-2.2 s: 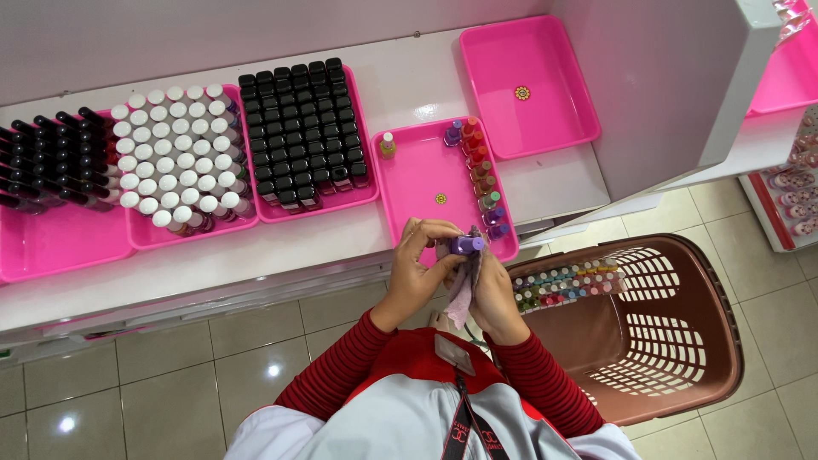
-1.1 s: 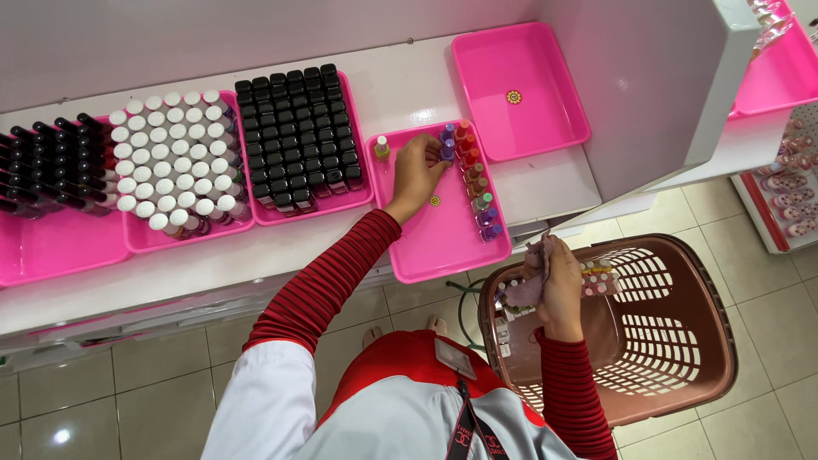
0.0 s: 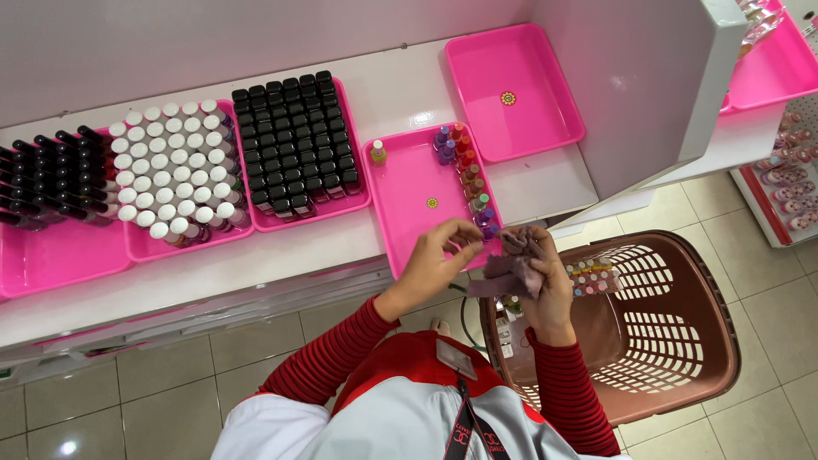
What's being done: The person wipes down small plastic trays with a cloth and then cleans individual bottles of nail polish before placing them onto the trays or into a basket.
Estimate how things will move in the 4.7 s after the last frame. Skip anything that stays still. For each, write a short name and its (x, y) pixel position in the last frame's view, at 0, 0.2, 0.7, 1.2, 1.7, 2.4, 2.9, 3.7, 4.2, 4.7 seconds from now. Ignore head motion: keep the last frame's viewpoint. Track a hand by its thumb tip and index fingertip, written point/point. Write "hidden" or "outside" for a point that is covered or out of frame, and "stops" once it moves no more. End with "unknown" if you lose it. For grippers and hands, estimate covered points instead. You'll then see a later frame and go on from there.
mauve cleaning cloth: (510, 266) (502, 262) (485, 280) (494, 271) (489, 268) (485, 264) (487, 275) (607, 326) (659, 364) (664, 362)
left hand: (486, 246)/(482, 234) (498, 284)/(487, 250) (468, 265)/(468, 255) (474, 267)/(470, 271) (476, 262)/(474, 271) (470, 260)/(464, 264) (471, 267)/(474, 251) (584, 303)/(586, 281) (605, 285)/(605, 283) (599, 281)/(596, 280)
right hand: (537, 257)/(526, 232) (518, 271)/(520, 237) (500, 279)/(493, 259) (531, 274)/(545, 259) (503, 268)/(514, 267) (471, 288)/(476, 298) (512, 282)/(545, 254) (618, 336)/(632, 333) (655, 353)/(666, 360) (654, 349)/(665, 357)

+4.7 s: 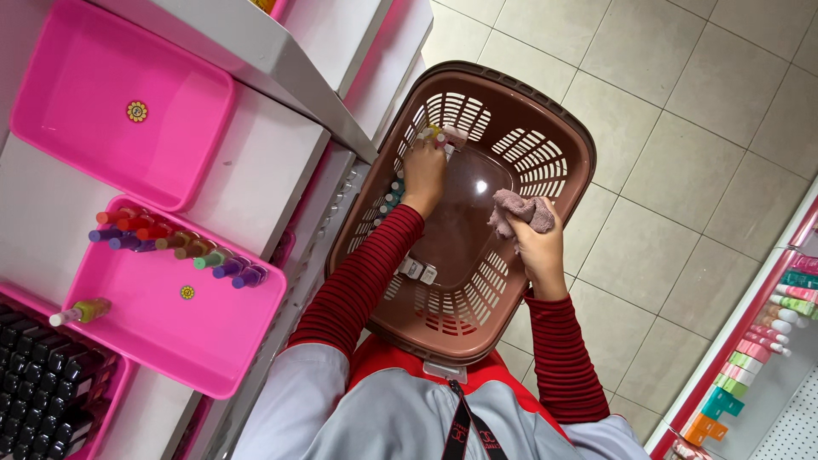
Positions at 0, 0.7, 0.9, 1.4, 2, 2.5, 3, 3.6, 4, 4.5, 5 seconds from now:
mauve cleaning cloth: (519, 212) (403, 237) (331, 285) (231, 341) (204, 359) (159, 413) (172, 403) (144, 439) outside (160, 447) (177, 411)
pale pink nail polish bottle: hidden (365, 255) (303, 291) (203, 344) (148, 401) (188, 390) (193, 384) (188, 399) (194, 409) (217, 410) (193, 382)
left hand: (440, 158)/(438, 158) (349, 262)/(347, 248) (280, 314)/(273, 295) (180, 405)/(166, 388) (129, 445)/(114, 423) (173, 436)/(156, 426) (173, 433)/(157, 419) (181, 421)/(162, 408) (199, 431)/(191, 403) (194, 457)/(206, 421) (185, 417)/(175, 398)
right hand: (504, 208)/(516, 207) (393, 241)/(379, 216) (317, 300)/(307, 290) (210, 370)/(201, 336) (194, 359)/(214, 365) (166, 432)/(125, 405) (162, 420)/(171, 404) (148, 456)/outside outside (160, 445)/(150, 439) (166, 429)/(174, 415)

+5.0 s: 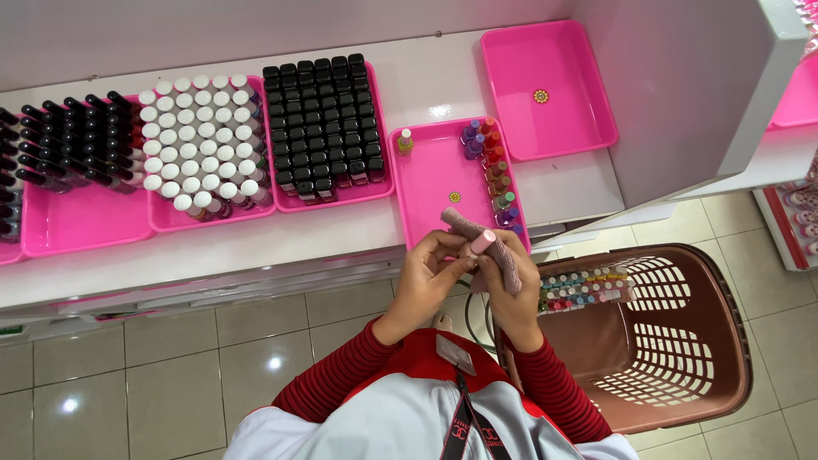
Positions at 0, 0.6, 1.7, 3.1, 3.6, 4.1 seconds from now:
mauve cleaning cloth: (492, 253) (484, 266) (497, 260) (668, 319) (678, 333) (639, 320)
pale pink nail polish bottle: (477, 247) (476, 245) (467, 230) (482, 155) stops
left hand: (474, 259)/(469, 243) (469, 252)/(478, 233) (474, 244)/(475, 216) (483, 179)/(475, 150) (619, 303)/(629, 293) (585, 294)/(590, 292)
right hand: (480, 255)/(472, 252) (482, 250)/(475, 236) (478, 254)/(480, 266) (672, 308)/(670, 308) (671, 324)/(679, 321) (624, 320)/(631, 312)

